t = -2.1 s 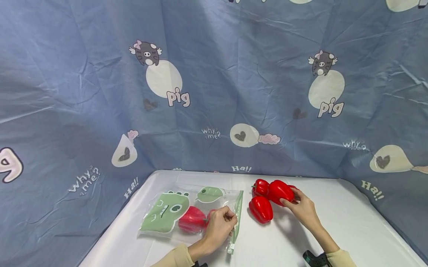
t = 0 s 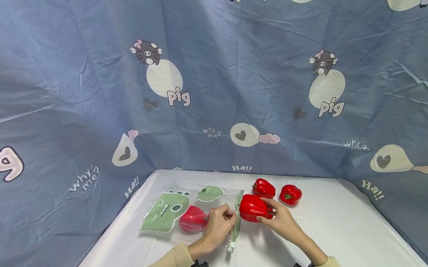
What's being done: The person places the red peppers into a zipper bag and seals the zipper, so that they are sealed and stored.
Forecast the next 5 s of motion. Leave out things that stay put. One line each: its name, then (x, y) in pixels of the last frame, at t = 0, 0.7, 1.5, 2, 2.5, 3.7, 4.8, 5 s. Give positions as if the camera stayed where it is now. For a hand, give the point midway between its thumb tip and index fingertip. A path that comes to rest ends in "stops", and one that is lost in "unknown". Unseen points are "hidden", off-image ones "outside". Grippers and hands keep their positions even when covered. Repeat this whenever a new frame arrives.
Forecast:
red bell pepper: (253, 208) (250, 215) (247, 222) (245, 222) (243, 222) (238, 223) (236, 226) (236, 227)
right hand: (254, 208) (251, 214) (246, 220) (245, 220) (243, 220) (233, 222) (227, 227) (226, 227)

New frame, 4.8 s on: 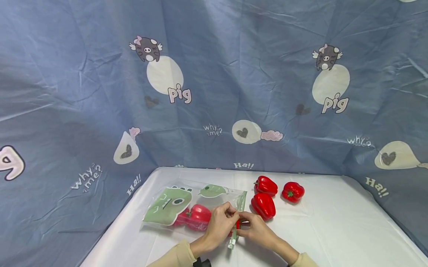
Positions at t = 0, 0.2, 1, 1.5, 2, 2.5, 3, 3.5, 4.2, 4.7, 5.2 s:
right hand: (228, 224) (227, 225) (226, 223) (226, 223) (229, 222) (233, 216) (239, 209) (252, 197) (260, 193) (261, 198) (262, 201)

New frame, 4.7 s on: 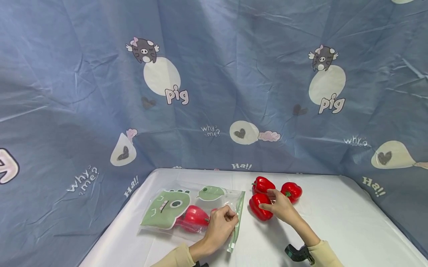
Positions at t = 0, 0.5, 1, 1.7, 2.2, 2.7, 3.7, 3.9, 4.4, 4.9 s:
red bell pepper: (261, 207) (261, 207) (261, 206) (261, 206) (261, 207) (261, 206) (262, 204) (260, 204) (254, 208) (249, 210)
right hand: (259, 199) (260, 202) (261, 206) (262, 207) (263, 208) (263, 206) (263, 203) (262, 204) (256, 207) (250, 209)

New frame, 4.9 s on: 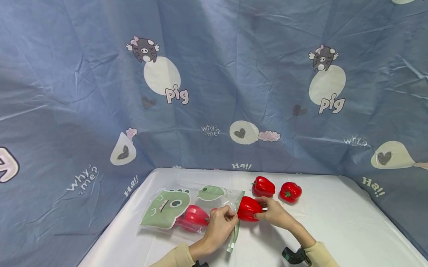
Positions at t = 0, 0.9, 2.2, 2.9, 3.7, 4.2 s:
red bell pepper: (249, 209) (241, 209) (233, 207) (229, 206) stops
right hand: (250, 208) (243, 209) (239, 209) (237, 208) (235, 208) (242, 202)

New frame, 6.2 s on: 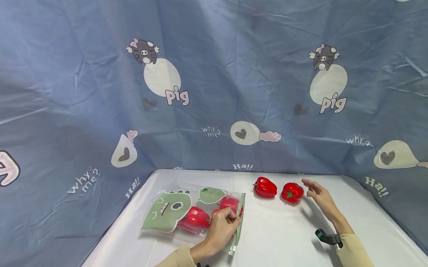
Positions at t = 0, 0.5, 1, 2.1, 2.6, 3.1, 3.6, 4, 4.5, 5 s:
red bell pepper: (292, 193) (292, 193) (292, 193) (289, 193) (289, 195) (290, 196) (289, 196) (287, 197) (281, 200) (268, 206)
right hand: (300, 186) (301, 183) (296, 186) (291, 192) (291, 194) (292, 195) (291, 196) (288, 197) (282, 199) (269, 204)

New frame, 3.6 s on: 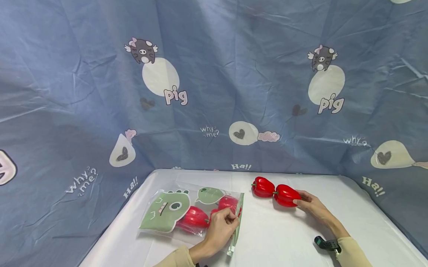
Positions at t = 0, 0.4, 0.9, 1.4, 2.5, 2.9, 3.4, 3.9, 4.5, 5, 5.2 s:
red bell pepper: (288, 196) (285, 196) (279, 199) (266, 206) (255, 211) (250, 211) (247, 210) (241, 209) (239, 209) (237, 208) (235, 207)
right hand: (289, 196) (287, 197) (280, 199) (268, 204) (256, 209) (251, 209) (248, 208) (245, 209) (244, 209) (242, 209) (240, 209)

